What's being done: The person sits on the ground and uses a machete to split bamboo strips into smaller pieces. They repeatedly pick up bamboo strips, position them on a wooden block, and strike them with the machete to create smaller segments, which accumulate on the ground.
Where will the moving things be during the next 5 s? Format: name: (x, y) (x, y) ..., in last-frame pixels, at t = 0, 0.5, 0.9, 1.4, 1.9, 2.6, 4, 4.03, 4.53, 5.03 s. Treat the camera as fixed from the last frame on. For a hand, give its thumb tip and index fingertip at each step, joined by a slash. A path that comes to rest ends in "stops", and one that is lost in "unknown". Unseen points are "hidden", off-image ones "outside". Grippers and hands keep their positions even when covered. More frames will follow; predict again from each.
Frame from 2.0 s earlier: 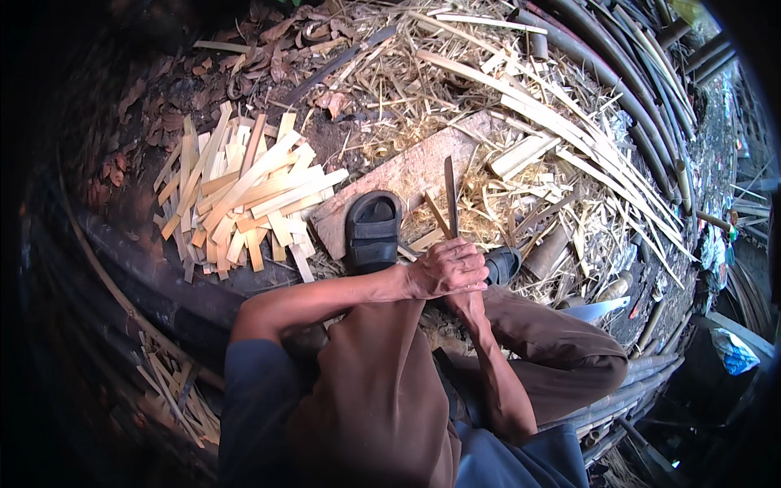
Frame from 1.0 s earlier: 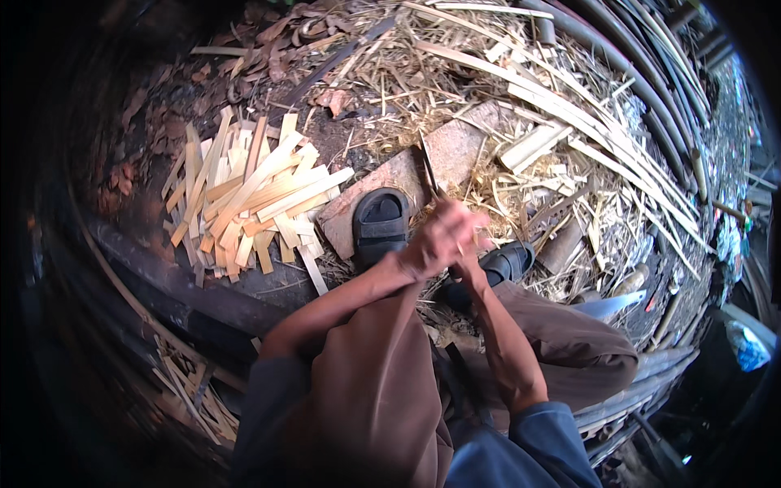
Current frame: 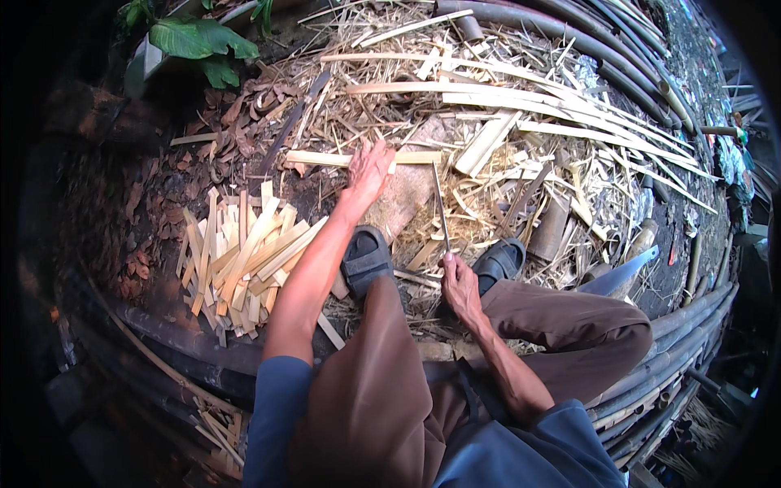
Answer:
machete: (441, 212) (442, 216) (447, 212) (448, 215) (433, 228) (432, 234) (393, 160) (394, 160) (415, 148) (487, 71)
thin pale bamboo slat: (336, 160) (344, 149) (345, 157) (251, 235) (210, 285) stops
thin tan bamboo slat: (409, 159) (405, 154) (398, 114) (290, 205) hidden hidden hidden hidden hidden hidden
dark-skinned bamboo piece: (487, 143) (487, 143) (487, 143) (487, 143) (487, 143) (482, 137) (391, 182) (391, 181) (409, 175) (422, 136)
left hand: (385, 164)/(388, 155) (395, 161)/(398, 156) (384, 125)/(384, 122) (294, 211)/(297, 204) (377, 203)/(367, 185) (459, 157)/(449, 158) (404, 189)/(394, 178) (404, 189)/(394, 177) (415, 182)/(409, 168) (402, 244)/(385, 226)
right hand: (449, 254)/(443, 262) (449, 259)/(444, 269) (452, 258)/(446, 271) (453, 260)/(446, 269) (433, 269)/(444, 249) (436, 267)/(440, 250) (429, 222)/(421, 205) (429, 221)/(421, 205) (435, 219)/(434, 201) (485, 218)/(474, 190)

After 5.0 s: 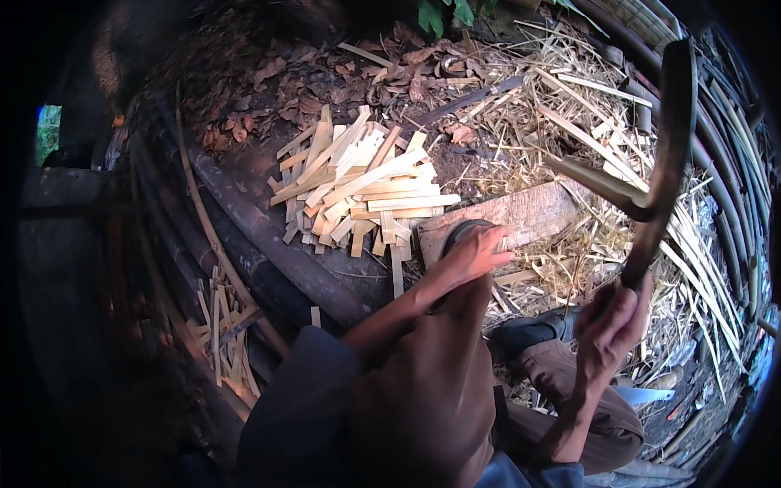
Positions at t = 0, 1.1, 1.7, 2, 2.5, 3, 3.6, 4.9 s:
machete: (666, 171) (576, 244) (577, 224) (509, 222) (606, 186) (544, 199) (574, 189) (530, 226)
dark-skinned bamboo piece: (598, 185) (512, 182) (499, 180) (512, 183) (505, 220) (534, 209) (532, 224) (517, 238)
left hand: (511, 258)/(505, 234) (520, 189)/(515, 195) (509, 204)/(509, 199) (490, 227)/(490, 221) (479, 256)/(480, 261) (499, 229)/(514, 224) (523, 246)/(528, 224) (488, 270)/(495, 257)
right hand: (607, 276)/(607, 251) (556, 287)/(560, 289) (569, 267)/(575, 260) (543, 266)/(554, 258) (606, 228)/(606, 231) (569, 234)/(575, 234) (554, 237)/(552, 241) (569, 254)/(575, 251)

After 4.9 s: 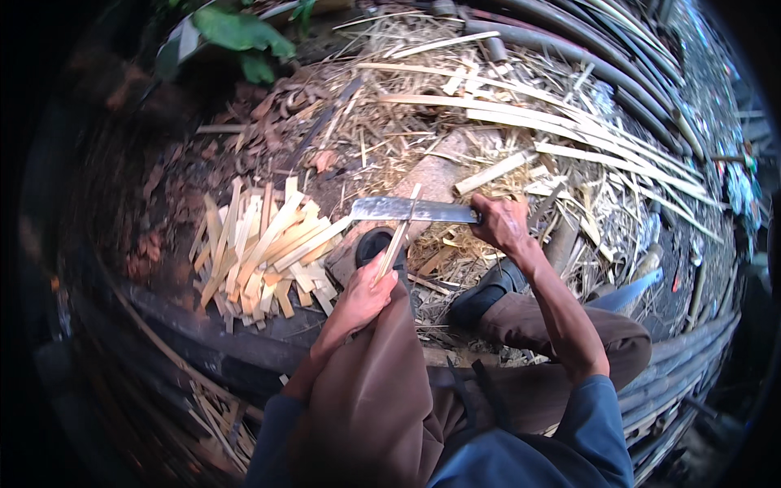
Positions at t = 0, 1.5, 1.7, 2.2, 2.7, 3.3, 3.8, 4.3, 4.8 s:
machete: (421, 211) (425, 171) (427, 149) (418, 154) (485, 125) (521, 138) (476, 194) (437, 178) (437, 180)
dark-skinned bamboo piece: (399, 234) (396, 217) (403, 234) (369, 180) (398, 210) (361, 200) (389, 191) (421, 208) (427, 209)
left hand: (394, 275)/(396, 259) (399, 260)/(402, 244) (396, 270)/(401, 258) (388, 206)/(393, 202) (393, 256)/(398, 232) (367, 248)/(372, 227) (397, 191)/(390, 171) (431, 217)/(424, 207) (432, 221)/(429, 204)
right hand: (472, 215)/(477, 208) (475, 194)/(475, 184) (477, 185)/(475, 171) (440, 209)/(443, 208) (485, 172)/(488, 175) (522, 181)/(521, 181) (475, 253)/(482, 221) (458, 226)/(439, 221) (458, 227)/(439, 243)

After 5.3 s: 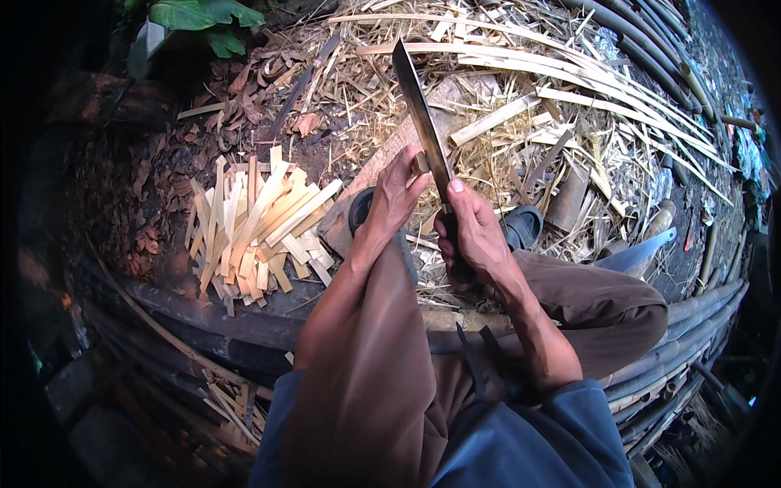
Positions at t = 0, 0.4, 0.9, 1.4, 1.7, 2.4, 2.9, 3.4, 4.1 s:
machete: (427, 132) (420, 122) (418, 114) (405, 117) (386, 146) (427, 194) (422, 186) (434, 135) (435, 139)
dark-skinned bamboo piece: (421, 163) (420, 162) (422, 157) (417, 165) (399, 182) (385, 185) (377, 180) (405, 165) (429, 171)
left hand: (426, 175)/(421, 157) (426, 174)/(422, 155) (425, 169)/(421, 150) (422, 174)/(418, 157) (377, 187)/(380, 184) (341, 179)/(355, 191) (337, 175)/(348, 168) (424, 169)/(418, 161) (438, 182)/(434, 157)
right hand: (452, 181)/(438, 205) (447, 184)/(429, 161) (442, 189)/(430, 161) (434, 202)/(428, 170) (417, 213)/(425, 193) (433, 221)/(432, 235) (435, 224)/(433, 234) (457, 196)/(444, 175) (460, 192)/(435, 202)

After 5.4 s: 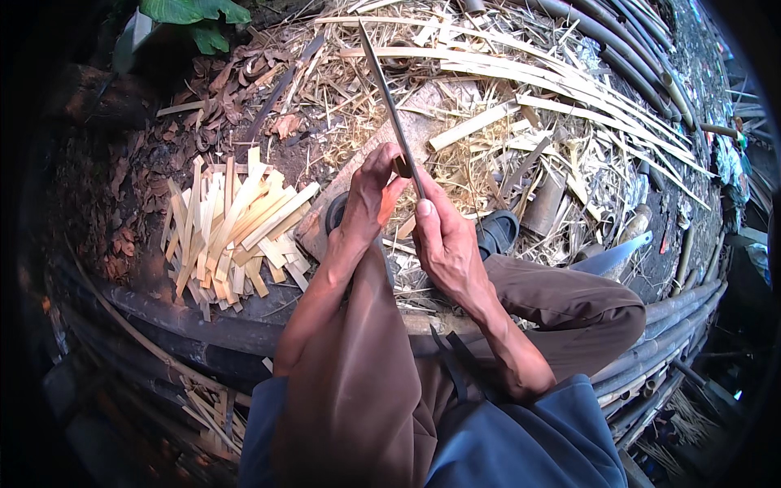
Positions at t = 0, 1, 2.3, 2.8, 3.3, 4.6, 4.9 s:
machete: (395, 120) (385, 120) (410, 148) (399, 158) (392, 165) (354, 193) (379, 202)
dark-skinned bamboo piece: (400, 166) (405, 157) (434, 119) (437, 129) (431, 129) (334, 171) (337, 169)
left hand: (409, 181)/(406, 156) (412, 172)/(397, 136) (451, 128)/(437, 126) (455, 137)/(438, 128) (445, 136)/(427, 130) (322, 159)/(316, 164) (319, 156)/(323, 161)
right hand: (419, 203)/(412, 175) (410, 195)/(421, 169) (423, 194)/(424, 182) (412, 197)/(417, 190) (409, 203)/(410, 200) (385, 238)/(390, 238) (389, 235)/(393, 240)

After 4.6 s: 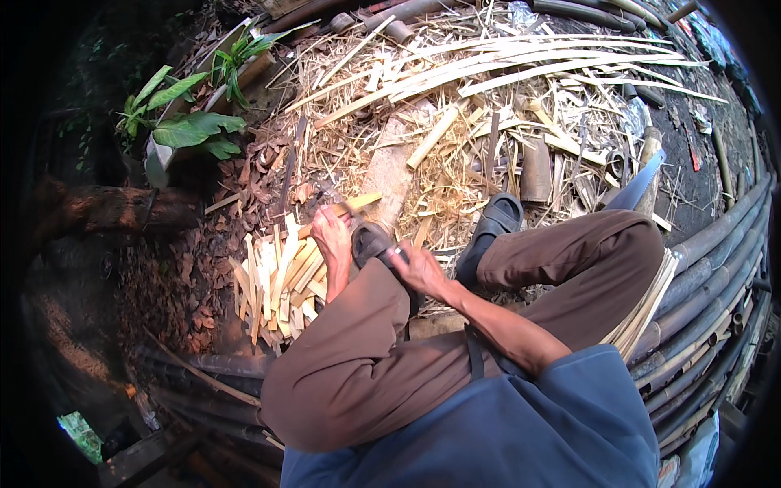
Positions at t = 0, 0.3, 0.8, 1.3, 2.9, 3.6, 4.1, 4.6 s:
machete: (361, 222) (385, 224) (391, 210) (400, 210) (369, 222) (364, 228) (396, 212) (374, 153)
dark-skinned bamboo piece: (343, 211) (343, 209) (345, 207) (343, 211) (336, 217) (345, 213) (339, 213) (355, 197)
left hand: (328, 205)/(329, 211) (324, 203)/(332, 206) (322, 206)/(333, 210) (309, 224)/(317, 221) (300, 227)/(313, 219) (321, 226)/(332, 226) (322, 218)/(306, 207) (369, 195)/(360, 184)
right hand: (395, 249)/(405, 250) (400, 247)/(410, 251) (405, 246)/(415, 246) (422, 237)/(431, 242) (399, 254)/(410, 258) (400, 247)/(411, 253) (423, 240)/(432, 251) (402, 216)/(401, 176)

